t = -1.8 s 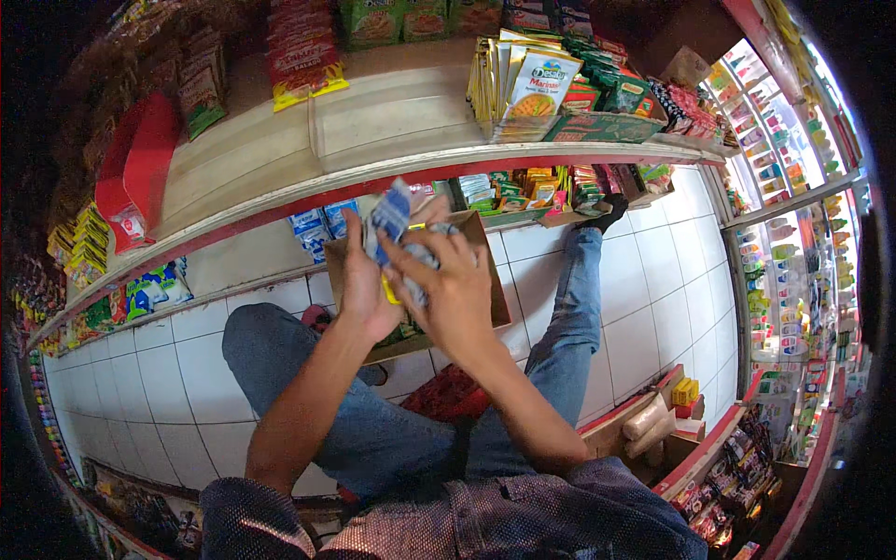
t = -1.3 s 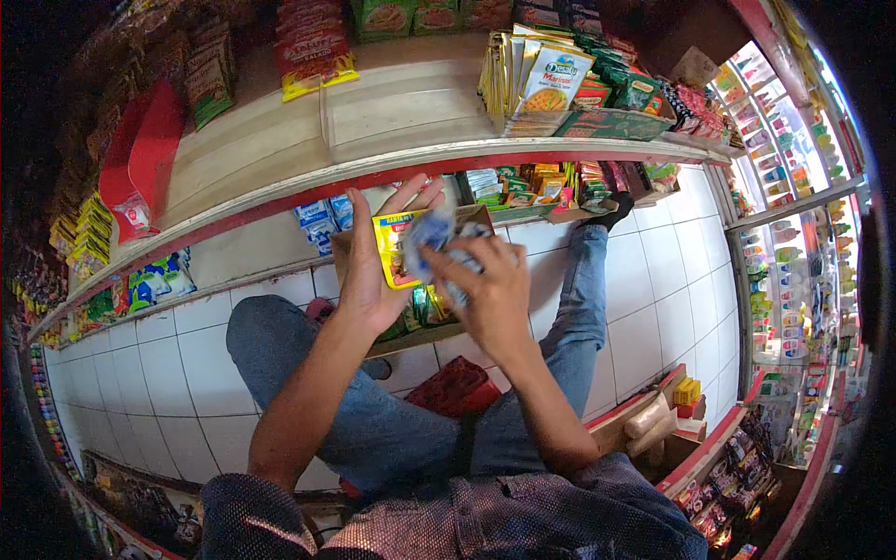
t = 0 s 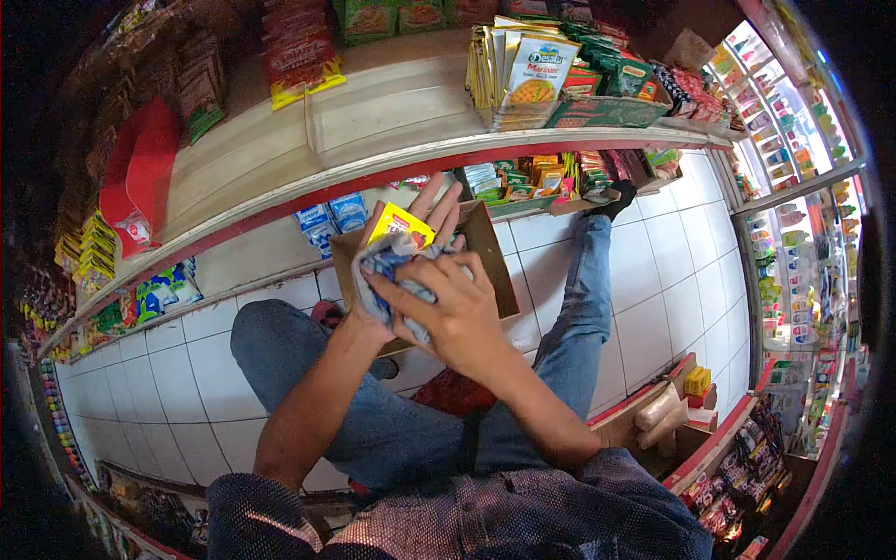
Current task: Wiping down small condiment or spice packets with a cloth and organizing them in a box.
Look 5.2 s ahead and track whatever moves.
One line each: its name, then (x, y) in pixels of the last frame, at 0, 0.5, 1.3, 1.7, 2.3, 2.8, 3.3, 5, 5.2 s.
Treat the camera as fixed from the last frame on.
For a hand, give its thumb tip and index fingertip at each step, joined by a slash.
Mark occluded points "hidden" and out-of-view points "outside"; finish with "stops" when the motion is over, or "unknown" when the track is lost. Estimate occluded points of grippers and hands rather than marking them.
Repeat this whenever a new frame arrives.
blue and white striped cloth: (389, 273) (418, 214) (562, 318) (577, 337) (570, 337) (575, 339) (574, 339) (439, 209) (420, 216)
yellow terasi packet: (399, 231) (380, 252) (421, 136) (433, 65) stops
left hand: (376, 198)/(438, 175) (364, 201)/(421, 170) (402, 102)/(395, 101) (435, 44)/(428, 40) (430, 29)/(411, 19) (424, 274)/(426, 264) (428, 273)/(416, 272) (365, 207)/(428, 187) (374, 198)/(434, 178)
right hand: (406, 312)/(380, 270) (411, 272)/(390, 218) (574, 314)/(571, 301) (598, 328)/(592, 316) (586, 333)/(582, 321) (591, 334)/(586, 321) (591, 334)/(587, 323) (439, 247)/(434, 218) (424, 263)/(411, 233)

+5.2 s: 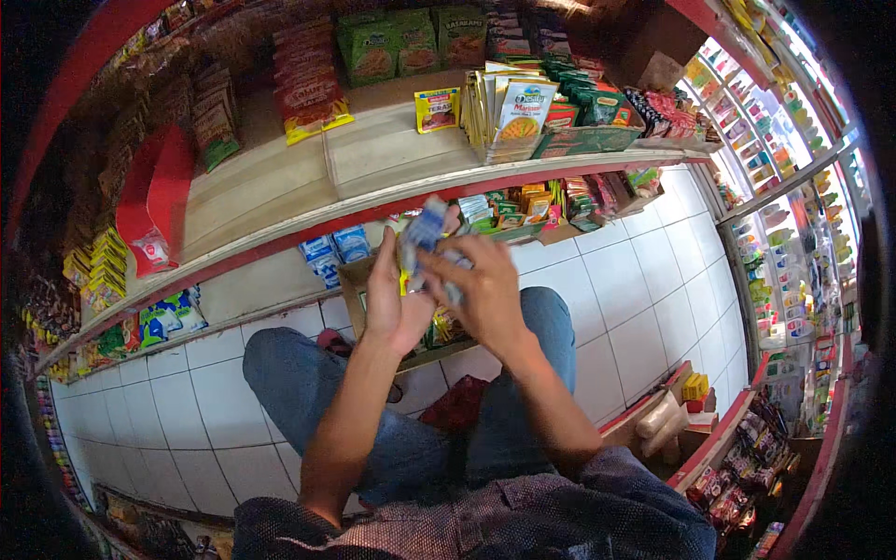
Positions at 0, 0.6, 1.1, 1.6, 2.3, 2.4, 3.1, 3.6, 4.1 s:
blue and white striped cloth: (427, 241) (435, 269) (524, 276) (478, 300) (498, 304) (526, 305) (534, 319) stops
yellow terasi packet: (407, 277) (423, 242) (500, 275) (494, 278) (449, 286) (439, 257) (437, 118) stops
left hand: (387, 225)/(437, 208) (393, 216)/(434, 198) (481, 247)/(491, 239) (453, 260)/(497, 256) (417, 260)/(452, 242) (403, 246)/(440, 225) (431, 91)/(422, 86) (427, 95)/(414, 91) (428, 101)/(420, 69)
right hand: (430, 283)/(419, 256) (438, 302)/(433, 280) (520, 283)/(524, 261) (480, 330)/(472, 307) (497, 329)/(499, 309) (524, 323)/(527, 309) (537, 318)/(535, 310) stops

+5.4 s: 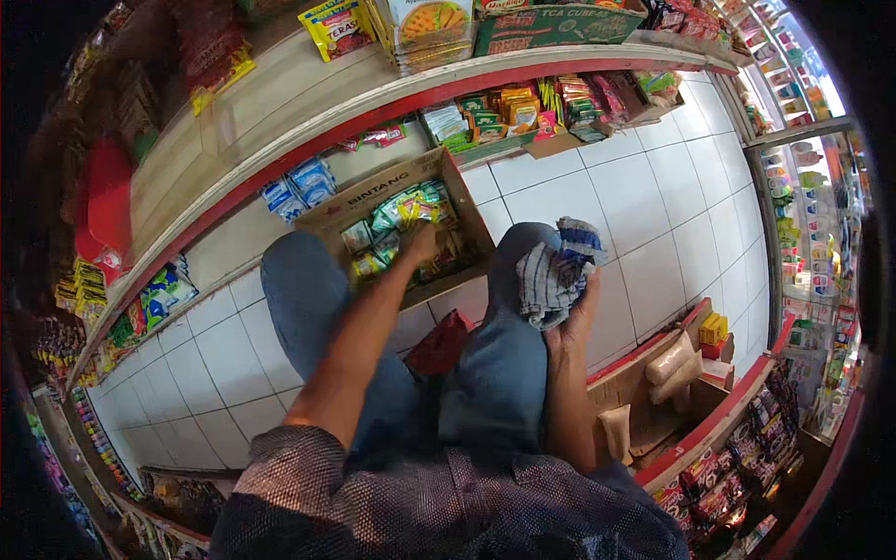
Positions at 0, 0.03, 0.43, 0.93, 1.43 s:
blue and white striped cloth: (557, 274) (557, 274) (567, 280) (553, 264) (418, 237)
left hand: (443, 249)/(448, 236) (440, 252)/(446, 234) (433, 246)/(424, 230) (430, 223)/(422, 225) (387, 205)/(445, 187)
right hand: (595, 266)/(581, 242) (594, 266)/(581, 241) (592, 267)/(580, 245) (578, 253)/(568, 247) (421, 271)/(412, 244)

